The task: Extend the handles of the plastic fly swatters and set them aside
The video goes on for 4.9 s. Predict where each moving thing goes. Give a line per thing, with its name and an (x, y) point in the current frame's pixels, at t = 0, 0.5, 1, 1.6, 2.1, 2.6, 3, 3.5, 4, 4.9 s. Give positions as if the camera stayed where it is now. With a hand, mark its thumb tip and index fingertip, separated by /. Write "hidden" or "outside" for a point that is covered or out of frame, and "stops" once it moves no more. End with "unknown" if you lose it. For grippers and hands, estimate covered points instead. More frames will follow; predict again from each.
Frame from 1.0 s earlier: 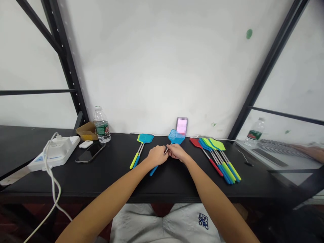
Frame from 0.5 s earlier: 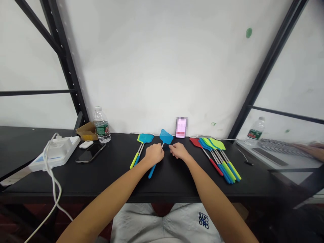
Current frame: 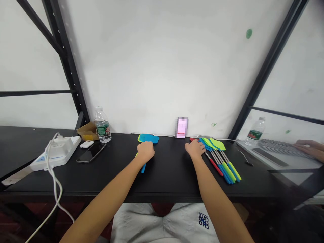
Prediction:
blue fly swatter: (147, 151) (145, 152) (143, 153) stops
red fly swatter: (207, 155) (204, 154) (199, 154) (190, 153) (188, 153) (182, 152) (180, 149) (179, 142) (191, 141) (183, 142)
left hand: (151, 150)/(150, 148) (151, 151)/(149, 149) (149, 151)/(147, 148) (147, 147)/(138, 143) (145, 148)/(140, 145) (144, 147)/(140, 145) (147, 145)/(141, 142) (163, 146)/(163, 144) (165, 149)/(164, 147) (169, 154)/(167, 153)
right hand: (188, 144)/(196, 143) (188, 146)/(196, 145) (190, 148)/(195, 144) (180, 149)/(183, 146) (183, 152)/(184, 149) (177, 149)/(177, 149) (173, 144)/(175, 146) (176, 139)/(179, 145) (189, 132)/(185, 141) (177, 135)/(177, 143)

